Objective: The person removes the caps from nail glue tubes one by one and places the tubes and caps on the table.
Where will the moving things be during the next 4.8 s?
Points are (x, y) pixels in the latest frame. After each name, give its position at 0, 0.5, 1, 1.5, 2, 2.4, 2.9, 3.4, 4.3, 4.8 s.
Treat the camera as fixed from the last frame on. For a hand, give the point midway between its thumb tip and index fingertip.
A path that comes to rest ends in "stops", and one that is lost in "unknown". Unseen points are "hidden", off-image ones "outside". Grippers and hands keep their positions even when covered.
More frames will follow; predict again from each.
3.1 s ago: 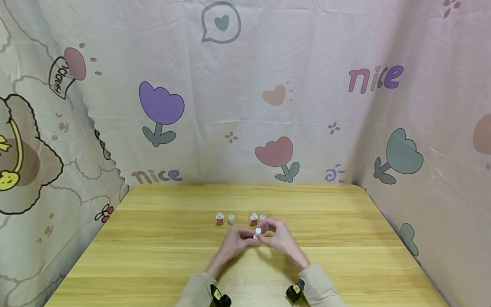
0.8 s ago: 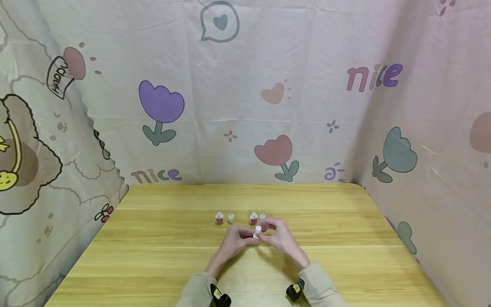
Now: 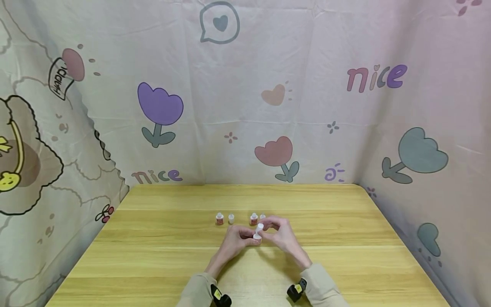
white glue cap with brush: (260, 228) (262, 226) (263, 224) (266, 221) (268, 221) (271, 220) (272, 220) (273, 221) stops
right hand: (253, 232) (256, 229) (258, 227) (261, 225) (264, 224) (265, 224) (268, 223) (269, 224) (266, 225) (268, 227)

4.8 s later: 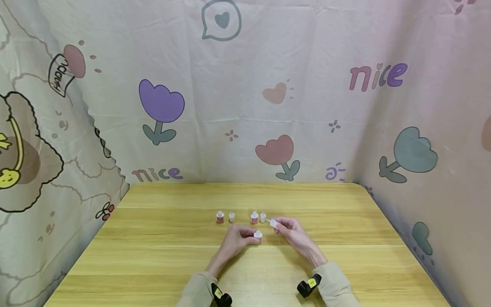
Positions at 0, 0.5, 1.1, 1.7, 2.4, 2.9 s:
small pink nail glue bottle: (258, 236) (258, 236) (265, 235) (276, 228) (283, 220) (285, 219)
white glue cap with brush: (274, 223) (278, 223) (283, 223) (291, 222) (294, 220) (294, 219)
left hand: (255, 241) (256, 241) (263, 239) (274, 230) (281, 223) (282, 220)
right hand: (268, 226) (272, 227) (279, 228) (287, 227) (290, 223) (290, 222)

